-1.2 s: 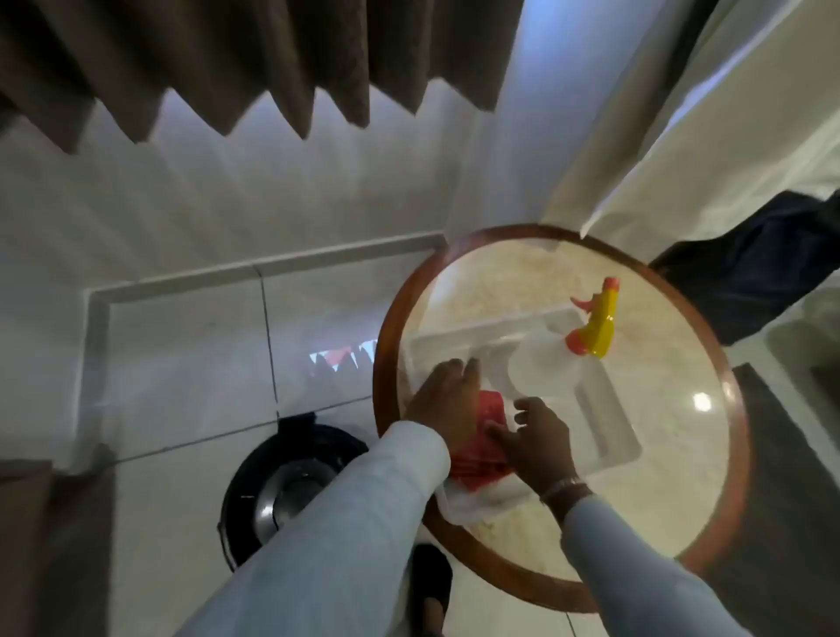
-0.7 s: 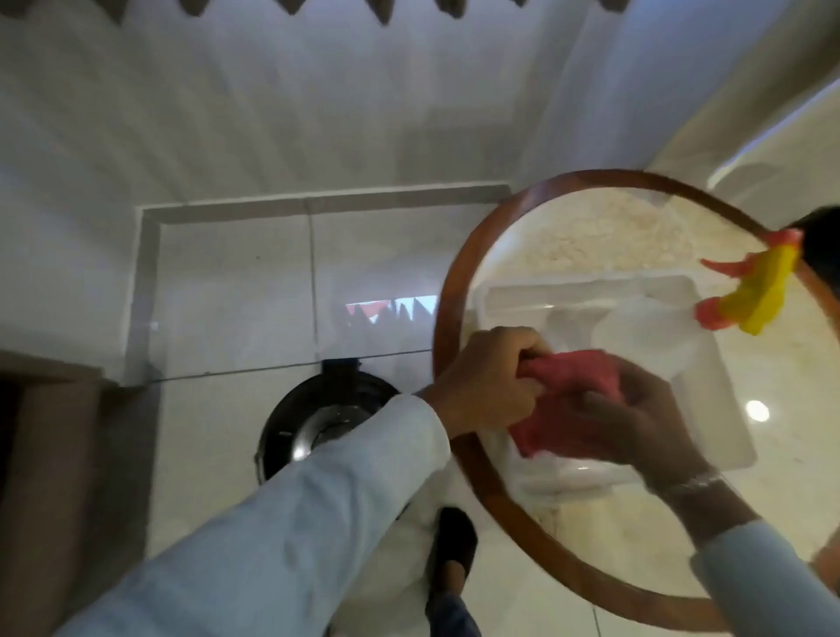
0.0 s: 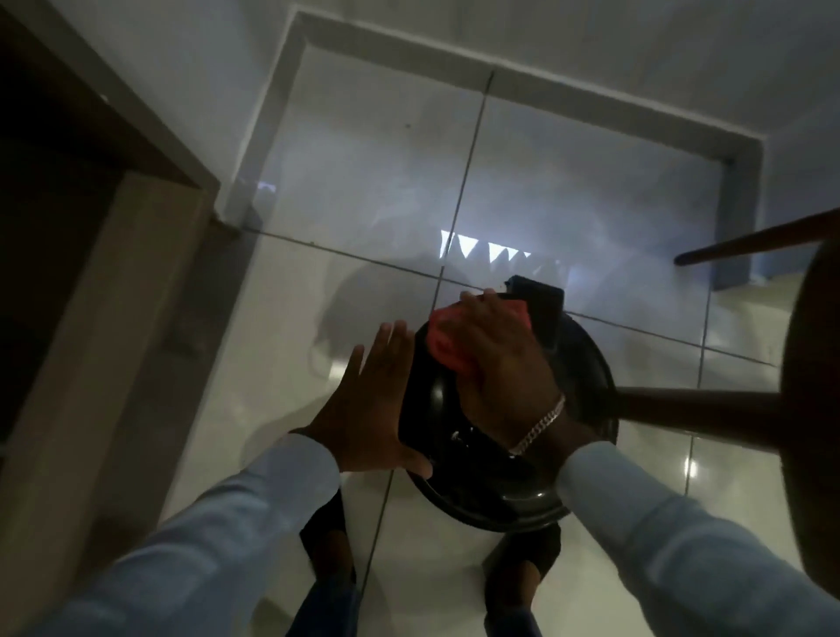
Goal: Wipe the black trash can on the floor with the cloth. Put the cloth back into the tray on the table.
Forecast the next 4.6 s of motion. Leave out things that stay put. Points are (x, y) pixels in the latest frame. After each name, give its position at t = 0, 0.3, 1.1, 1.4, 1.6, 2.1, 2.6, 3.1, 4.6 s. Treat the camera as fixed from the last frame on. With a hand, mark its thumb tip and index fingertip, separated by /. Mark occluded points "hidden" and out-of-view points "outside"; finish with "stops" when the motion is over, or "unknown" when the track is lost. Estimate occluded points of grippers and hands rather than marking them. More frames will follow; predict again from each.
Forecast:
red cloth: (478, 334) (464, 356) (482, 341) (537, 332) (525, 323) (553, 394) (523, 398) (561, 397) outside
left hand: (440, 468)/(419, 328) (435, 466)/(426, 336) (431, 463)/(444, 326) (428, 464)/(443, 325) (433, 464)/(483, 327) (439, 459)/(486, 327) (435, 461)/(484, 331) (433, 460)/(482, 332) outside
right hand: (447, 366)/(443, 327) (414, 408)/(416, 362) (438, 374)/(455, 327) (505, 341)/(541, 304) (486, 347)/(508, 302) (504, 382)/(555, 358) (464, 398)/(506, 361) (515, 408)/(560, 370) outside

